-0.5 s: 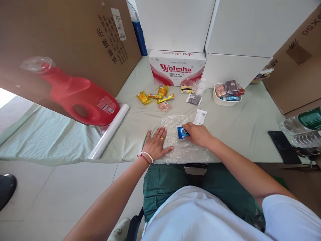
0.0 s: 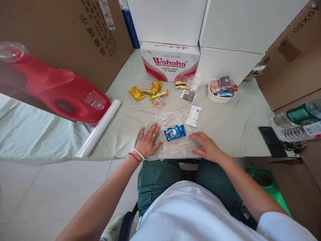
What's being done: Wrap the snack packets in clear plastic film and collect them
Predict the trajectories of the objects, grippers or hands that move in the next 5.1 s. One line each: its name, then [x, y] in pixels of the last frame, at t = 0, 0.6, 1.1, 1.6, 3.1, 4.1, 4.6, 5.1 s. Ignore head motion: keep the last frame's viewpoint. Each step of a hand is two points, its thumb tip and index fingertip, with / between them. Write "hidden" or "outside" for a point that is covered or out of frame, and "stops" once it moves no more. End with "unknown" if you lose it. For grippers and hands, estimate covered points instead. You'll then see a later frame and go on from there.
clear plastic film sheet: [175, 141] [175, 141] [175, 141] [175, 141] [175, 141] [172, 128] [175, 127] [166, 128]
left hand: [162, 140]/[160, 125] [159, 140]/[161, 135] [157, 142]/[159, 135] [157, 142]/[159, 135] [163, 160]/[161, 146] [149, 135]/[148, 135] [141, 123]/[144, 118] [172, 134]/[176, 130]
right hand: [190, 148]/[187, 135] [186, 139]/[180, 134] [173, 139]/[167, 131] [181, 135]/[178, 123] [192, 161]/[188, 143] [195, 133]/[192, 134] [184, 114]/[183, 109] [176, 126]/[171, 125]

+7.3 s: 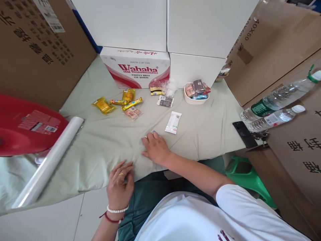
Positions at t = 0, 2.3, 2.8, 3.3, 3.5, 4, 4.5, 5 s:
white bowl of snacks: [197, 92] [197, 92] [197, 92] [197, 92] [196, 92] [211, 100] [219, 93] [221, 94]
right hand: [142, 150]/[144, 142] [238, 61]/[234, 64] [231, 67]/[222, 70] [221, 85]/[217, 87] [203, 101]/[202, 100] [214, 111]/[214, 111] [215, 100]/[215, 99] [169, 87]/[168, 83]

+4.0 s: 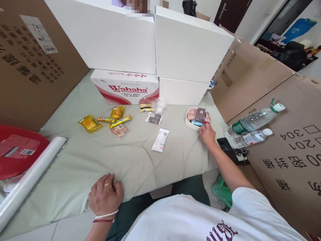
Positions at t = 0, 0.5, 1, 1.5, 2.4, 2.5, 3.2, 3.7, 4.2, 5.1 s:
clear plastic film sheet: [159, 104] [159, 104] [157, 104] [157, 105] [146, 87] [153, 93] [184, 156] [170, 169] [130, 165] [121, 172]
white bowl of snacks: [198, 118] [205, 112] stops
left hand: [116, 181]/[115, 175] [115, 180]/[114, 175] [115, 181]/[114, 175] [115, 182]/[115, 175] [116, 183]/[117, 176] [116, 183]/[117, 176] [162, 158]/[173, 169] [158, 161]/[159, 160] [105, 164]/[102, 163] [110, 192]/[113, 183]
right hand: [200, 129]/[201, 128] [201, 119]/[202, 117] [158, 107]/[158, 102] [158, 105]/[156, 104] [150, 80]/[150, 83] [162, 85]/[162, 89] [181, 169]/[176, 168] [175, 191]/[168, 187] [153, 183]/[139, 178] [150, 171]/[146, 161]

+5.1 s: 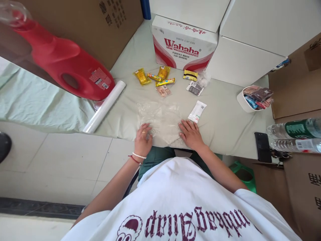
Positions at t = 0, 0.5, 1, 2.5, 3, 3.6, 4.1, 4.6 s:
clear plastic film sheet: [161, 123] [170, 127] [170, 127] [168, 123] [170, 133] [168, 129] [167, 124] [169, 121]
pink snack packet: [164, 90] [164, 90] [164, 90] [167, 93] [166, 124] stops
left hand: [151, 135]/[153, 129] [138, 132]/[142, 130] [159, 126]/[161, 116] [159, 126]/[161, 116] [159, 126]/[159, 114] [139, 134]/[152, 127] [148, 128]/[150, 130] [138, 124]/[140, 119]

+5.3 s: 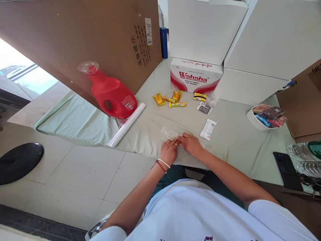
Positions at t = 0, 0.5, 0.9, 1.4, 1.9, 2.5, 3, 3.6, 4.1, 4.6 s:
clear plastic film sheet: [178, 137] [175, 140] [180, 142] [185, 142] [183, 139] [180, 136] [180, 134] [190, 156] [217, 146] [228, 102]
pink snack packet: [179, 140] [179, 141] [179, 142] [183, 142] hidden hidden hidden [191, 156] [217, 146] [228, 102]
left hand: [174, 146]/[180, 141] [158, 134]/[159, 132] [176, 139]/[178, 138] [183, 152]/[187, 141] [176, 155]/[179, 150] [162, 156]/[166, 155] [173, 151]/[176, 150] [192, 153]/[190, 148] [180, 143]/[179, 141] [165, 141]/[165, 136]
right hand: [180, 140]/[178, 139] [180, 148]/[174, 143] [181, 150]/[175, 146] [196, 146]/[196, 142] [168, 143]/[168, 143] [172, 142]/[171, 140] [177, 142]/[177, 139] [198, 151]/[194, 148] [222, 146]/[220, 141] [230, 100]/[231, 100]

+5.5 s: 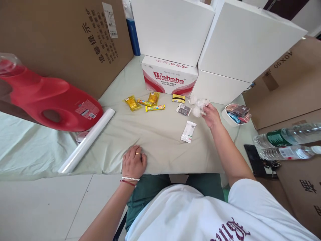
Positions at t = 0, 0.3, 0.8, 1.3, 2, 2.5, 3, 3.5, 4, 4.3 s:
clear plastic film sheet: [200, 108] [207, 144] [203, 162] [196, 163] [186, 160] [182, 154] [174, 154] [172, 151] [173, 154] [174, 153]
left hand: [144, 153]/[143, 148] [146, 152]/[143, 149] [207, 175]/[201, 163] [179, 170]/[172, 168] [165, 161]/[159, 154] [162, 149]/[157, 147] [156, 156]/[151, 149] [149, 161]/[154, 154] [151, 160]/[154, 154] [164, 153]/[167, 143]
right hand: [202, 107]/[203, 106] [207, 142]/[207, 141] [211, 161]/[209, 159] [215, 159]/[215, 159] [208, 163]/[208, 163] [201, 163]/[202, 155] [194, 154]/[192, 153] [186, 143]/[186, 147] [194, 138]/[192, 136] [178, 179]/[171, 171]

